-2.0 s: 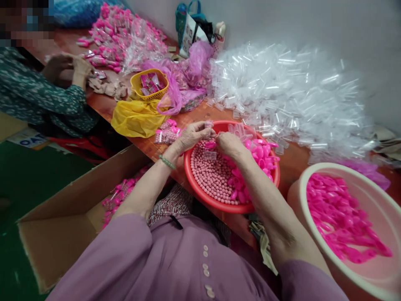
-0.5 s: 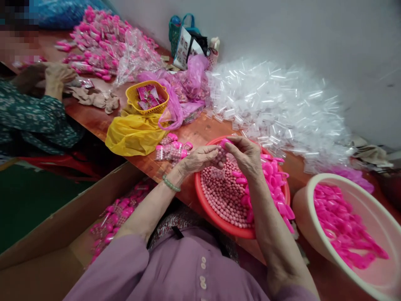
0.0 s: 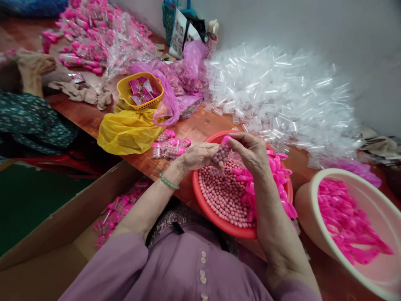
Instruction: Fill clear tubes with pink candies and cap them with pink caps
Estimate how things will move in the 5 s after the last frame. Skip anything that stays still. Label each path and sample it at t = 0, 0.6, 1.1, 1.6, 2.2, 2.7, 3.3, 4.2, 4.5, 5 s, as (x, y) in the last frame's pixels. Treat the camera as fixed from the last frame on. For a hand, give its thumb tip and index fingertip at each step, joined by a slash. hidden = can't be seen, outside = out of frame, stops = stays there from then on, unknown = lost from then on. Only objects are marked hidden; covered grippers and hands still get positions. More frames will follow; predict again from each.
pink cap: (226, 140) (227, 138) (226, 139) (229, 140) (233, 140) (234, 140) (239, 135) stops
left hand: (221, 148)/(223, 157) (218, 142)/(225, 151) (219, 142)/(224, 150) (219, 142)/(226, 147) (221, 142)/(227, 148) (222, 142)/(226, 147) (231, 155)/(230, 147) (237, 162)/(234, 157) (235, 160)/(230, 154) (236, 161)/(233, 153)
right hand: (226, 139)/(226, 137) (228, 137)/(228, 136) (226, 137)/(225, 137) (228, 139)/(228, 138) (233, 139)/(232, 138) (234, 141)/(233, 139) (239, 135)/(239, 133) stops

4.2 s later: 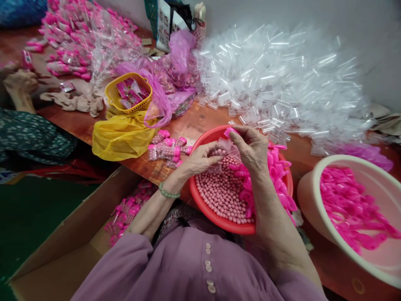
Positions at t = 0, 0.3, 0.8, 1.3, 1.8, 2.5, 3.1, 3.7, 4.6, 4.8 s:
pink cap: (229, 132) (228, 134) (229, 134) (228, 134) (226, 134) (224, 136) (223, 139) (226, 137) (223, 143) (222, 142)
right hand: (228, 132)/(228, 130) (228, 133)/(228, 130) (228, 133)/(229, 130) (227, 133)/(228, 130) (226, 134)/(228, 131) (224, 136)/(225, 132) (223, 139)/(223, 134) (225, 137)/(226, 133) (222, 144)/(223, 139) (222, 144)/(222, 138)

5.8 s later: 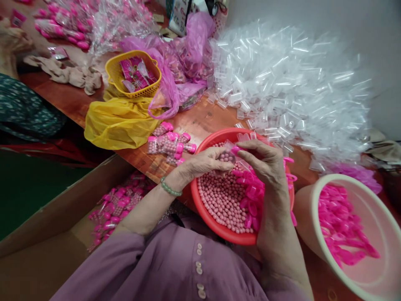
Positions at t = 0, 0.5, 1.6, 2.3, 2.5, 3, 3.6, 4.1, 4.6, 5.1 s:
pink cap: (236, 150) (238, 149) (243, 143) (244, 145) (243, 145) (242, 145) (233, 146) (234, 148) (232, 145) (228, 147)
left hand: (239, 168)/(232, 164) (241, 165)/(231, 162) (240, 168)/(238, 161) (239, 166)/(237, 162) (239, 167)/(237, 163) (240, 167)/(239, 160) (241, 168)/(235, 164) (239, 171)/(235, 164) (237, 164)/(235, 160) (225, 136)/(237, 150)
right hand: (236, 152)/(236, 146) (239, 150)/(239, 143) (245, 146)/(246, 139) (244, 147)/(244, 140) (243, 147)/(243, 140) (242, 147)/(243, 140) (234, 146)/(235, 140) (234, 146)/(234, 144) (216, 171)/(229, 138) (213, 165)/(223, 142)

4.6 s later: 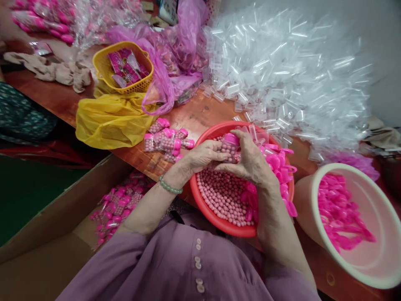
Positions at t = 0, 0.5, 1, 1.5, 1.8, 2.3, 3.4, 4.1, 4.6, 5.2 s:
clear tube of pink candies: (229, 150) (224, 153) (220, 153) (226, 155) (223, 154) (218, 150) (216, 156) (212, 159) (210, 157) (165, 140)
pink cap: (231, 139) (227, 141) (224, 142) (226, 143) (223, 142) (223, 143) (219, 144) (216, 148) (213, 145) (174, 135)
left hand: (237, 158)/(235, 154) (223, 130)/(236, 144) (226, 130)/(234, 143) (232, 153)/(230, 157) (233, 151)/(230, 155) (236, 155)/(230, 155) (223, 124)/(236, 147) (222, 136)/(221, 142) (217, 131)/(219, 144) (183, 132)/(179, 128)
right hand: (215, 166)/(227, 132) (212, 160)/(222, 135) (210, 162)/(219, 134) (212, 162)/(222, 135) (210, 163)/(220, 135) (226, 147)/(223, 139) (209, 160)/(218, 135) (206, 160)/(213, 133) (207, 159)/(211, 130) (231, 148)/(229, 144)

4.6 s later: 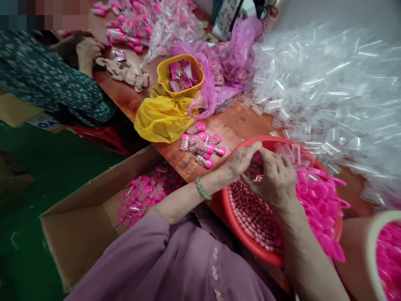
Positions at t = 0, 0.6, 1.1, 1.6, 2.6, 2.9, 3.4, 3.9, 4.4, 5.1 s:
clear tube of pink candies: (254, 169) (201, 143) (202, 138) stops
pink cap: (257, 157) (209, 140) stops
clear tube: hidden (248, 180) (250, 173) (256, 172) (273, 168) (280, 170) (271, 169) (270, 163) (264, 157) (263, 157)
pink cap: hidden hidden hidden hidden hidden hidden hidden (282, 173) (287, 168) (270, 162)
left hand: (259, 144)/(261, 157) (219, 139)/(215, 134) (255, 159)/(262, 159) (249, 175)/(260, 166) (272, 176)/(276, 164) (280, 175)/(274, 171) (274, 180)/(267, 163) (278, 177)/(270, 165) (275, 165)/(263, 158) (274, 166)/(268, 161)
right hand: (244, 169)/(258, 143) (271, 164)/(267, 160) (246, 179)/(240, 180) (230, 175)/(225, 170) (267, 178)/(260, 165) (282, 178)/(273, 170) (265, 183)/(255, 181) (280, 169)/(275, 169) (294, 163)/(292, 163) (264, 164)/(264, 157)

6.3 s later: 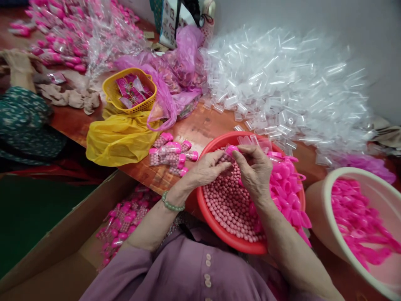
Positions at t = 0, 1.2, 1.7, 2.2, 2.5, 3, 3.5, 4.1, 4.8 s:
clear tube: (226, 160) (223, 165) (219, 169) (185, 153) (169, 145) (167, 151) stops
pink cap: (231, 150) (227, 154) (219, 157) (201, 153) (192, 151) (178, 148) stops
clear tube: hidden hidden hidden (232, 153) (232, 150) (224, 154) (217, 165) (222, 168) (232, 172)
left hand: (233, 165)/(232, 163) (225, 142)/(234, 145) (216, 148)/(222, 157) unknown
right hand: (233, 150)/(237, 150) (214, 168)/(221, 145) (211, 169)/(215, 148) (235, 155)/(230, 150) (231, 155)/(228, 151) (220, 155)/(222, 145) (215, 172)/(215, 166) (216, 182)/(205, 179) (234, 183)/(221, 168)

